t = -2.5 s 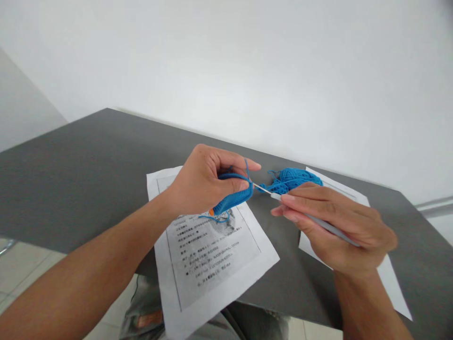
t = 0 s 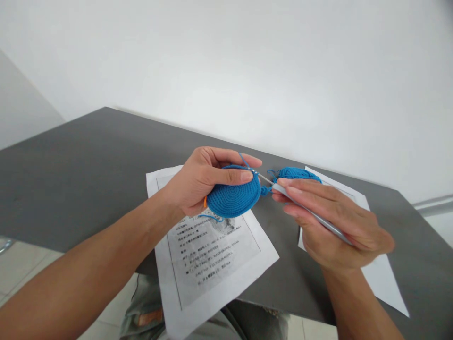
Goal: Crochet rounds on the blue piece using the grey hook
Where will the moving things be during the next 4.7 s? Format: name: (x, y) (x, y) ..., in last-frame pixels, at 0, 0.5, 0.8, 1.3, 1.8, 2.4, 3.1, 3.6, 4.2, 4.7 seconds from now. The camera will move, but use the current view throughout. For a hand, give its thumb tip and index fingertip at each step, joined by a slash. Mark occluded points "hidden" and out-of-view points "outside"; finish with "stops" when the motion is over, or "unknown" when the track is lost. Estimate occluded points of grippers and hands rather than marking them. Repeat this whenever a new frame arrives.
blue crocheted round piece: (234, 194) (228, 194) (226, 196) (225, 197) (227, 199) (245, 201) (247, 198) (249, 197) (249, 203) (247, 204)
grey crochet hook: (301, 206) (304, 209) (309, 213) (308, 214) (314, 205) (294, 194) (293, 194) (294, 193) (300, 196) (317, 203)
left hand: (260, 176)/(257, 165) (254, 180)/(255, 172) (254, 183)/(253, 176) (251, 185)/(252, 180) (255, 188)/(258, 183) (274, 191)/(262, 186) (266, 187)/(264, 161) (268, 185)/(259, 140) (263, 192)/(261, 146) (264, 190)/(260, 149)
right hand: (279, 207)/(291, 190) (283, 212)/(290, 201) (287, 213)/(290, 205) (285, 214)/(289, 205) (301, 201)/(301, 191) (279, 183)/(279, 178) (281, 189)/(285, 177) (287, 192)/(291, 178) (291, 197)/(293, 181) (300, 200)/(302, 189)

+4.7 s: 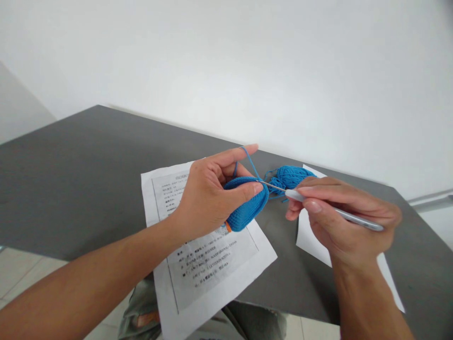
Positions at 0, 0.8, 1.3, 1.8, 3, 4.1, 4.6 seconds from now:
blue crocheted round piece: (246, 205) (244, 195) (243, 190) (248, 198) (240, 195) (239, 199) (233, 188)
grey crochet hook: (320, 205) (310, 209) (292, 217) (287, 208) (276, 216) (279, 217) (274, 206)
left hand: (264, 191)/(259, 148) (253, 179)/(257, 143) (245, 172)/(253, 144) (259, 181)/(261, 148) (269, 173)/(259, 141) (271, 177)/(261, 140) (260, 169)/(253, 138)
right hand: (302, 201)/(305, 190) (281, 204)/(288, 191) (270, 207)/(266, 200) (264, 200)/(268, 186) (260, 207)/(260, 198) (262, 210)/(263, 207) (269, 213)/(257, 205)

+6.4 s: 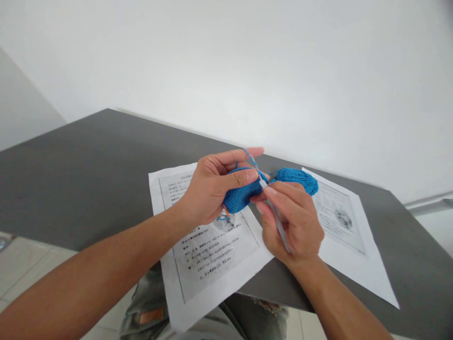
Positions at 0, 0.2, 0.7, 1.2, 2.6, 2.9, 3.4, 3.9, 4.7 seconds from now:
blue crocheted round piece: (242, 192) (240, 187) (235, 188) (228, 189) (248, 198) (249, 198) (249, 201) (247, 202) (246, 196)
grey crochet hook: (271, 204) (279, 199) (284, 200) (290, 204) (290, 188) (290, 187) (292, 191) (304, 197) (303, 202)
left hand: (268, 171)/(263, 153) (263, 167)/(258, 149) (259, 175)/(258, 157) (251, 178)/(254, 167) (270, 187)/(264, 183) (267, 190)/(266, 180) (268, 185)/(264, 163) (264, 187)/(264, 169) (258, 179)/(260, 162)
right hand: (255, 203)/(259, 189) (261, 202)/(272, 185) (265, 203)/(271, 188) (272, 210)/(278, 192) (291, 182)/(282, 178) (293, 182)/(285, 178) (291, 189)/(288, 178) (297, 195)/(294, 186) (284, 196)/(287, 185)

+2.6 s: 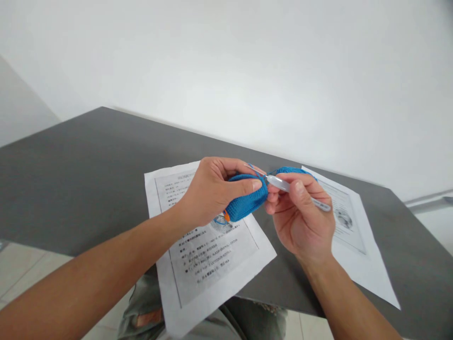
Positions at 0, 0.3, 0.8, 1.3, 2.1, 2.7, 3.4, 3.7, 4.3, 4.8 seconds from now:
blue crocheted round piece: (246, 199) (248, 200) (248, 203) (246, 204) (244, 197) (241, 190) (246, 197) (245, 197) (240, 193) (237, 188)
grey crochet hook: (291, 189) (291, 188) (293, 192) (306, 199) (305, 204) (283, 210) (288, 200) (284, 203) (283, 208) (279, 205)
left hand: (270, 188)/(263, 183) (266, 191)/(266, 180) (268, 186)/(263, 162) (264, 188)/(263, 169) (257, 180)/(259, 161) (249, 173)/(256, 162) (262, 180)/(261, 154) (267, 183)/(257, 152) (271, 172)/(259, 152) (260, 173)/(251, 151)
right hand: (292, 183)/(282, 178) (294, 182)/(285, 178) (292, 190)/(288, 179) (299, 196)/(295, 187) (284, 197)/(288, 186) (262, 205)/(259, 185) (272, 190)/(275, 184) (266, 195)/(269, 183) (262, 203)/(267, 189) (269, 213)/(265, 195)

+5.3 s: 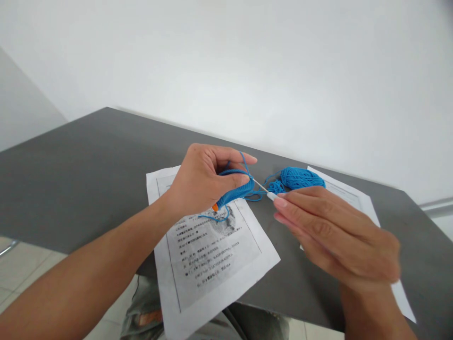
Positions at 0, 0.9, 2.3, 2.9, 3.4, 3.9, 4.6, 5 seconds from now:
blue crocheted round piece: (235, 191) (247, 198) (229, 195) (224, 199) (225, 200) (226, 202) (233, 197) (241, 199)
grey crochet hook: (283, 206) (292, 204) (308, 213) (310, 218) (308, 219) (320, 215) (304, 193) (298, 192)
left hand: (249, 181)/(256, 166) (261, 179)/(263, 160) (258, 179)/(258, 165) (252, 188)/(254, 177) (250, 191)/(253, 182) (253, 192)/(256, 184) (260, 183)/(258, 173) (270, 187)/(261, 173)
right hand: (280, 214)/(272, 204) (276, 187)/(275, 187) (283, 209)/(295, 197) (283, 218)/(293, 205) (285, 222)/(288, 211) (294, 216)/(302, 203) (314, 180)/(294, 190) (300, 181)/(287, 183)

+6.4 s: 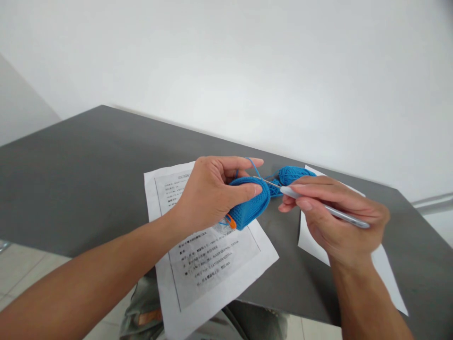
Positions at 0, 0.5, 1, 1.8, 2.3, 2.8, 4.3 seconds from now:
blue crocheted round piece: (248, 204) (247, 201) (245, 194) (249, 198) (250, 203) (250, 203) (236, 193)
grey crochet hook: (313, 202) (315, 207) (307, 211) (296, 211) (298, 212) (296, 211) (279, 203)
left hand: (266, 189)/(263, 163) (262, 186)/(263, 162) (254, 180)/(262, 155) (270, 180)/(271, 157) (264, 184)/(271, 156) (259, 181)/(259, 122) (256, 177)/(254, 135)
right hand: (292, 199)/(299, 187) (290, 201)/(297, 189) (284, 204)/(286, 193) (271, 199)/(279, 190) (271, 201)/(281, 192) (271, 199)/(282, 191) (272, 215)/(267, 199)

